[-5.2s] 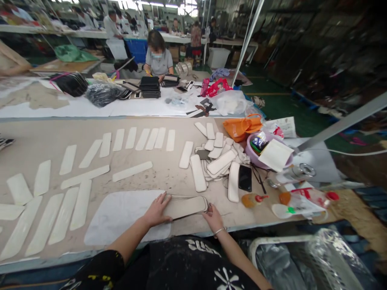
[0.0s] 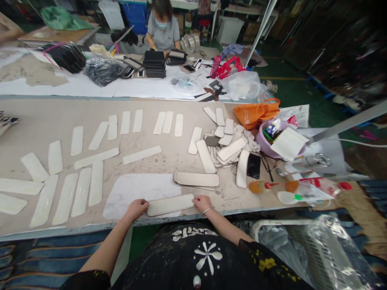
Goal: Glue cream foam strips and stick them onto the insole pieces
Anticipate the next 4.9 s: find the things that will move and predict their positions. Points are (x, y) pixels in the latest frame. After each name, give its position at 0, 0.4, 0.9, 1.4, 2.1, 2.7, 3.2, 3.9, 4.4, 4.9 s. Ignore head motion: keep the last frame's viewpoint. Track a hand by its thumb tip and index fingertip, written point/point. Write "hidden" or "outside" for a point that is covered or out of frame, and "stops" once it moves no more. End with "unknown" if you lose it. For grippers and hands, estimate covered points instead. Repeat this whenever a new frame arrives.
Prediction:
cream foam strip: (171, 205) (174, 205) (173, 205) (173, 205) (175, 205) (170, 207) (168, 208) (176, 207) (170, 204) (205, 148)
beige insole piece: (171, 210) (171, 210) (171, 210) (171, 210) (168, 207) (165, 204) (167, 205) (170, 205) (174, 204) (218, 148)
left hand: (147, 206)/(147, 209) (145, 206)/(148, 209) (149, 207)/(148, 208) (149, 206)/(148, 207) (148, 206)/(146, 205) (149, 205)/(145, 206) (149, 206)/(146, 206) (167, 216)/(167, 201) unknown
right hand: (194, 200)/(194, 205) (193, 199)/(194, 205) (193, 199)/(194, 204) (194, 199)/(194, 202) (193, 199)/(195, 200) (166, 212)/(165, 198) (182, 213)/(181, 195) (184, 213)/(183, 196) (184, 208)/(184, 192) (225, 160)/(223, 157)

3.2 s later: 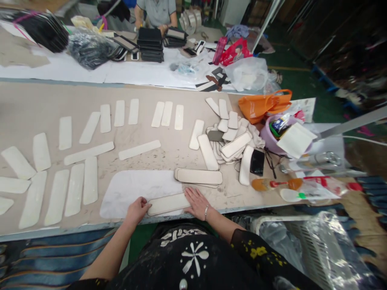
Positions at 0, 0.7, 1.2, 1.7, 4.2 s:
cream foam strip: (169, 204) (176, 202) (170, 200) (206, 143) (241, 119)
beige insole piece: (169, 205) (174, 205) (175, 203) (220, 145) hidden
left hand: (150, 204)/(146, 204) (169, 214)/(168, 199) unknown
right hand: (184, 211)/(183, 193) (186, 211)/(185, 193) (186, 206)/(186, 190) (232, 157)/(229, 154) (204, 192)/(202, 185)

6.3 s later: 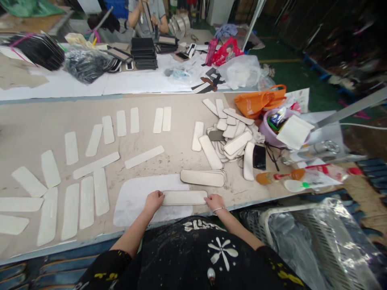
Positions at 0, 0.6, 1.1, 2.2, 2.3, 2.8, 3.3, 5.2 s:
cream foam strip: (184, 197) (185, 198) (191, 199) (183, 199) (183, 198) (194, 180) (240, 143) (240, 143)
beige insole piece: (184, 201) (185, 200) (191, 201) (183, 200) (183, 199) (194, 181) hidden hidden
left hand: (162, 196)/(162, 198) (163, 197)/(160, 191) (178, 207)/(179, 193) (173, 208)/(176, 195) (172, 206)/(176, 195) (164, 199)/(162, 188) (166, 188)/(167, 185) (129, 131)/(132, 133)
right hand: (205, 198)/(207, 204) (204, 197)/(207, 202) (204, 198)/(207, 202) (196, 208)/(197, 190) (197, 204)/(198, 188) (214, 182)/(211, 179) (211, 189)/(207, 174) (189, 188)/(186, 182)

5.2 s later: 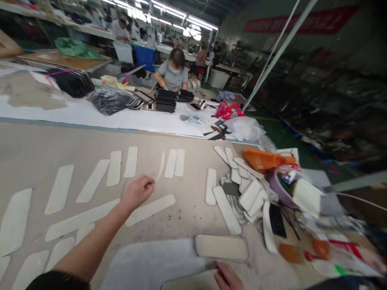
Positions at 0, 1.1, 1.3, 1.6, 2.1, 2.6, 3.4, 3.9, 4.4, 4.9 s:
cream foam strip: (161, 167) outside outside outside outside outside outside outside outside outside
beige insole piece: (192, 282) (192, 282) (192, 282) (192, 282) (192, 282) (192, 282) outside outside outside outside
left hand: (153, 184)/(154, 185) outside outside outside outside outside outside outside outside outside
right hand: (214, 275)/(210, 263) outside/(222, 287) outside outside (226, 286)/(225, 289) (225, 285)/(225, 289) (224, 285)/(225, 289) (222, 288)/(220, 280) outside/(206, 279) outside/(215, 276)

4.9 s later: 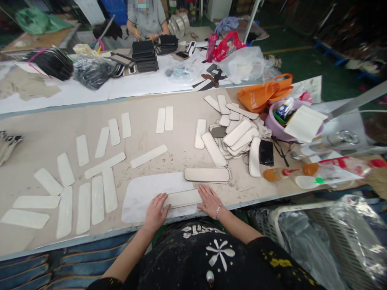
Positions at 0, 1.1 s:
beige insole piece: (184, 200) (179, 209)
left hand: (169, 205)/(168, 196) (163, 205)/(159, 198)
right hand: (198, 207)/(199, 190) (197, 198)/(196, 194)

